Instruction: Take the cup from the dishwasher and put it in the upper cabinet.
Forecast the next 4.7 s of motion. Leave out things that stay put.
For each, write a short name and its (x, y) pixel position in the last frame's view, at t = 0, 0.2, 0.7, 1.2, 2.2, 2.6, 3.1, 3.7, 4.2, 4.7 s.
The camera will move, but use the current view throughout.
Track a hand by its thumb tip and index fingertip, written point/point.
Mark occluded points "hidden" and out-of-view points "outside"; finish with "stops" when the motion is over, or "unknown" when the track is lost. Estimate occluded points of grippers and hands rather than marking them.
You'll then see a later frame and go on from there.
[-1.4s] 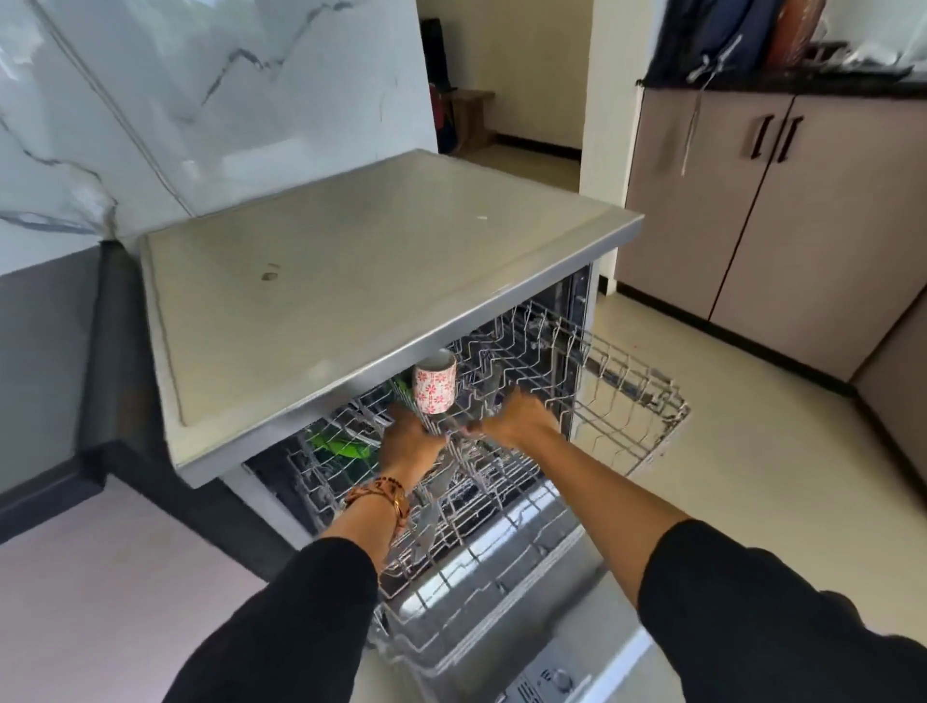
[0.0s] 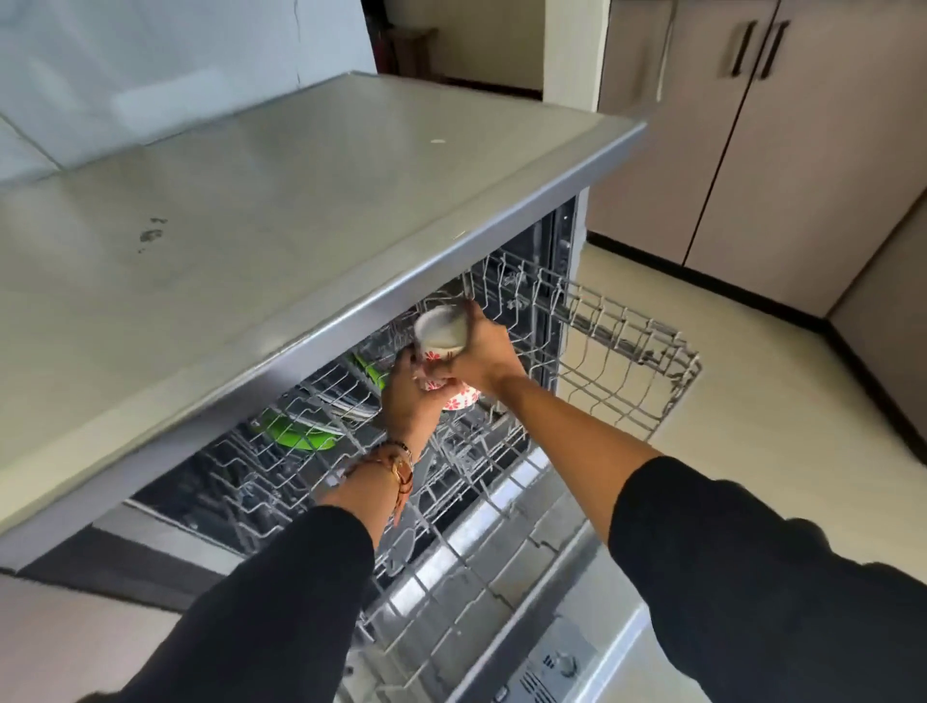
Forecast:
white cup with red flowers: (446, 355) (503, 387) hidden hidden hidden hidden hidden hidden hidden hidden
left hand: (461, 384)/(427, 348) (526, 424)/(485, 377) unknown
right hand: (426, 382)/(454, 305) (487, 412)/(508, 322) unknown

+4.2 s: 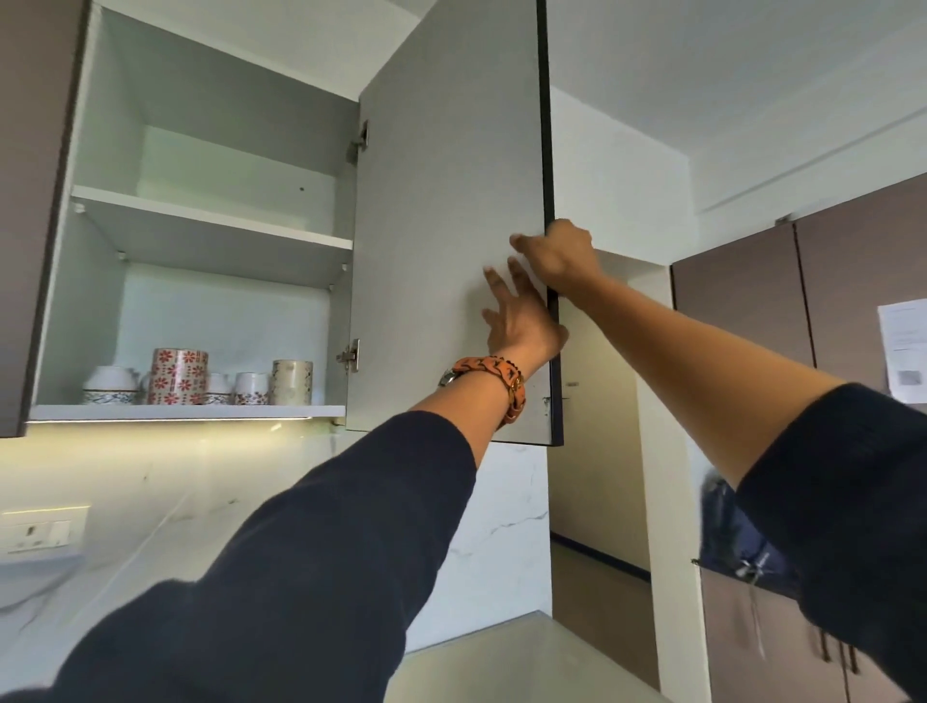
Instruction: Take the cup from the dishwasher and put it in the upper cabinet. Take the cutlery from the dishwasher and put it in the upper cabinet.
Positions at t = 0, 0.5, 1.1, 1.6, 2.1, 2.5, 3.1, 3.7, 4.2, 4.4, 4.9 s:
brown cabinet door with taped drawing: (452, 232) (402, 223) (240, 222) (219, 253) (219, 256) (195, 258) (195, 258) hidden hidden hidden hidden
left hand: (555, 325)/(516, 258) (447, 327)/(424, 228) (106, 314)/(27, 243) (80, 343)/(33, 287) (96, 369)/(52, 305) (104, 374)/(59, 323) (456, 461)/(412, 406) outside outside outside outside
right hand: (516, 233)/(529, 256) (448, 237)/(439, 266) (127, 322)/(184, 280) (91, 342)/(137, 299) (88, 378)/(136, 312) (143, 383)/(178, 325) (455, 455)/(487, 386) outside outside outside outside

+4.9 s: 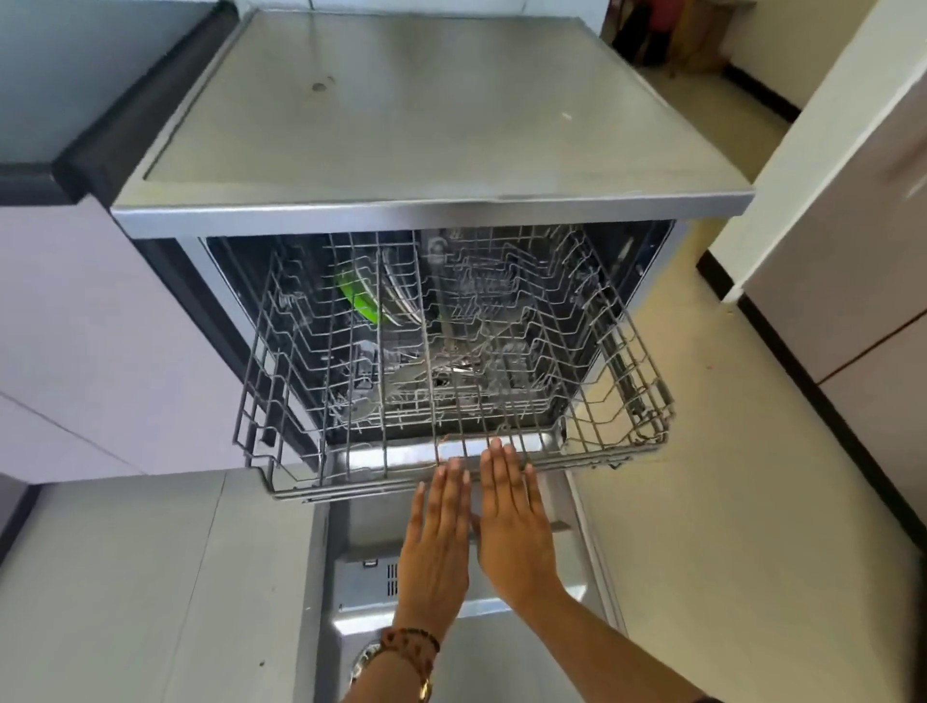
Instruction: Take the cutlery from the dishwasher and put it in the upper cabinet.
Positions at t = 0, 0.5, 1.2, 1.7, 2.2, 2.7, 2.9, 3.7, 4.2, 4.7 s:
shallow wire dishwasher cup rack: (449, 362) (443, 321) (437, 282) (442, 306) stops
wire dishwasher plate rack: (442, 399) (442, 399) (442, 399) (442, 399) (432, 369) (436, 378) (439, 395) (451, 477) (457, 507) (458, 509)
left hand: (450, 531)/(458, 465) (442, 440)/(444, 390) (438, 369)/(432, 312) (423, 430)/(430, 381) (414, 410)/(422, 382) (420, 426)/(420, 424) (418, 463)/(423, 462) (422, 593)/(433, 588) (427, 637)/(435, 637) (439, 576)/(451, 553)
right hand: (471, 498)/(495, 445) (461, 446)/(477, 375) (443, 357)/(455, 301) (465, 427)/(465, 385) (466, 409)/(465, 374) (463, 422)/(465, 417) (465, 462)/(470, 459) (497, 676)/(493, 638) outside/(498, 686) (466, 564)/(471, 535)

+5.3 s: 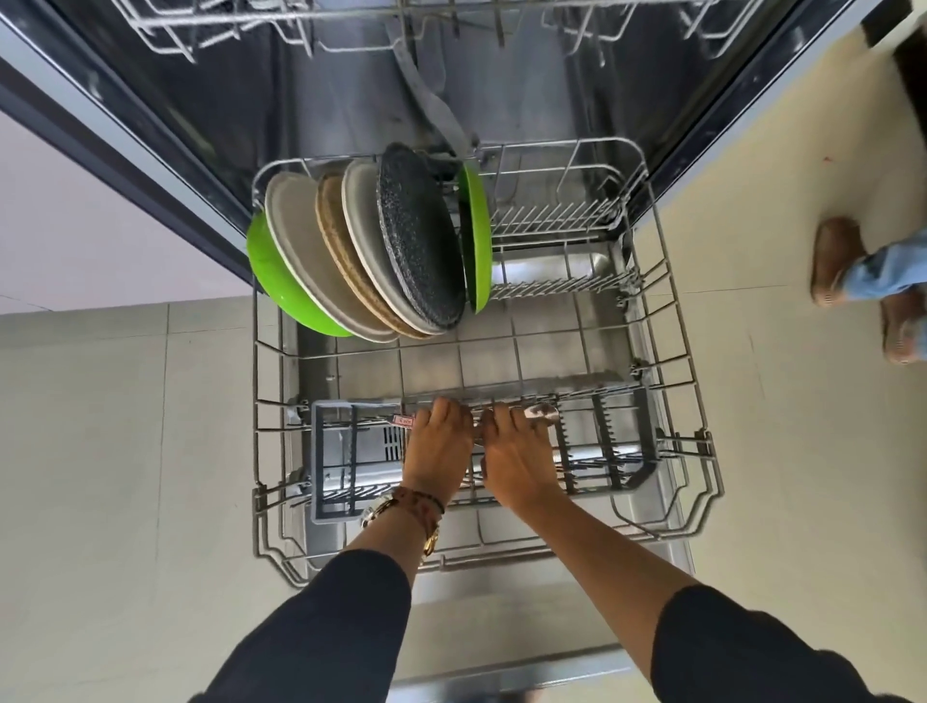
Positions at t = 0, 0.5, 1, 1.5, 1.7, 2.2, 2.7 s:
bunch of metal cutlery: (475, 419) (474, 427) (499, 484) hidden hidden hidden hidden
left hand: (459, 427)/(462, 404) (458, 438)/(459, 414) (480, 455)/(489, 439) (526, 214)/(502, 212) unknown
right hand: (497, 488)/(496, 445) (501, 467)/(500, 443) (505, 447)/(513, 430) (634, 332)/(671, 281) unknown

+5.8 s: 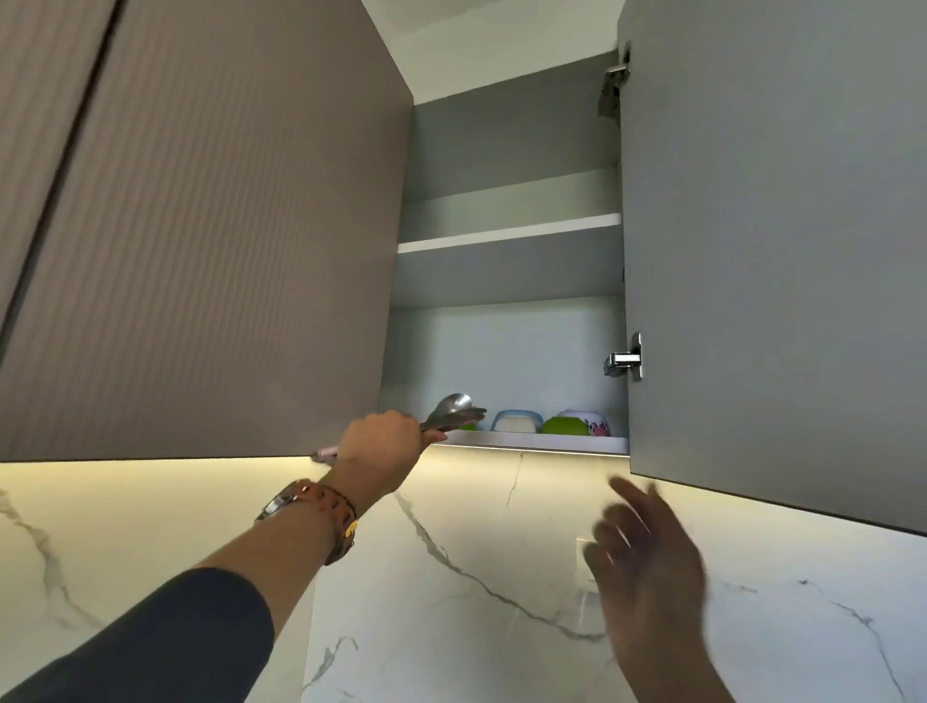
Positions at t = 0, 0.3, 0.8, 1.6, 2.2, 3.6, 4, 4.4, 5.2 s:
bunch of metal cutlery: (408, 433) (419, 382) (449, 394) (439, 424) (442, 425) hidden hidden hidden hidden
plain brown ribbed cabinet door: (782, 254) (782, 254) (782, 254) (782, 254) (782, 254) (738, 169) (727, 126) (604, 148) (495, 244)
left hand: (443, 426)/(401, 442) (440, 380)/(422, 372) (440, 393)/(445, 393) (432, 428)/(432, 431) (443, 416)/(440, 420) (921, 216)/(796, 241) outside (613, 219)/(611, 13) (421, 381)/(384, 327)
right hand: (639, 470)/(600, 476) (426, 404)/(423, 357) (444, 401)/(453, 385) (447, 427)/(445, 430) (439, 421)/(447, 427) outside outside (634, 394)/(629, 332) (418, 407)/(435, 351)

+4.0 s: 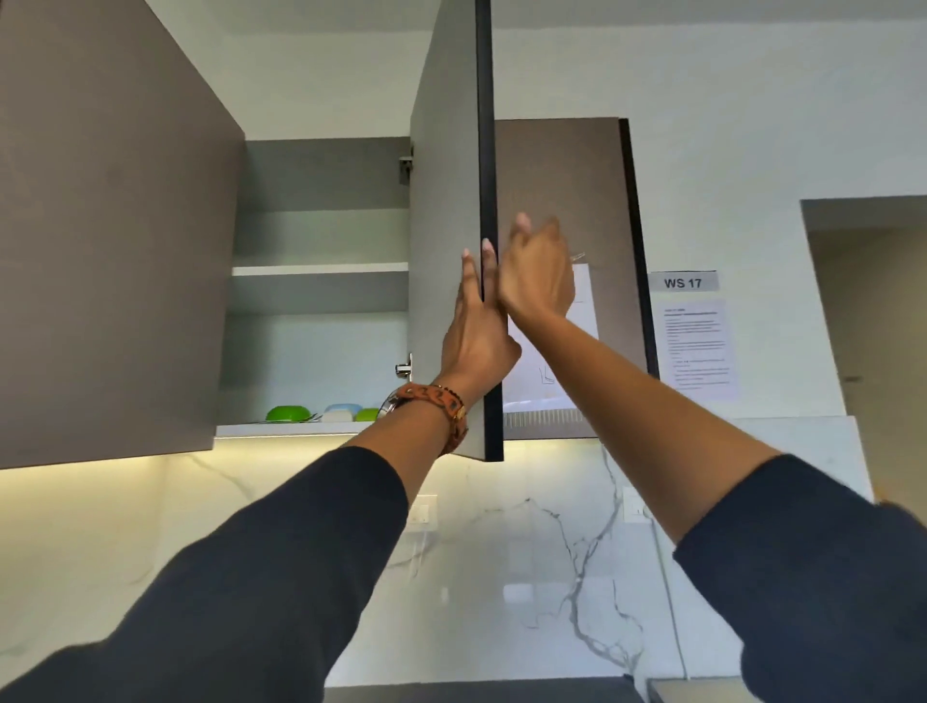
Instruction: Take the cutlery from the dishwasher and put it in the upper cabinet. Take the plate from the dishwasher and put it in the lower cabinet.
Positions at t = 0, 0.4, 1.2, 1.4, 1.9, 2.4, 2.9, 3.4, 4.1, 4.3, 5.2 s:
plain brown ribbed cabinet door: (452, 232) (369, 248) (305, 294) (311, 304) (306, 325) (306, 325) (306, 325) hidden hidden hidden hidden
left hand: (508, 326)/(474, 241) (333, 328)/(325, 244) (250, 392)/(218, 351) (254, 406)/(232, 375) (282, 428)/(263, 403) (358, 431)/(341, 402) (625, 469)/(594, 415) outside outside outside outside
right hand: (521, 218)/(547, 221) (364, 401)/(371, 366) (246, 412)/(261, 369) (253, 416)/(265, 377) (284, 418)/(293, 386) (371, 427)/(376, 395) (670, 454)/(679, 396) outside outside outside outside

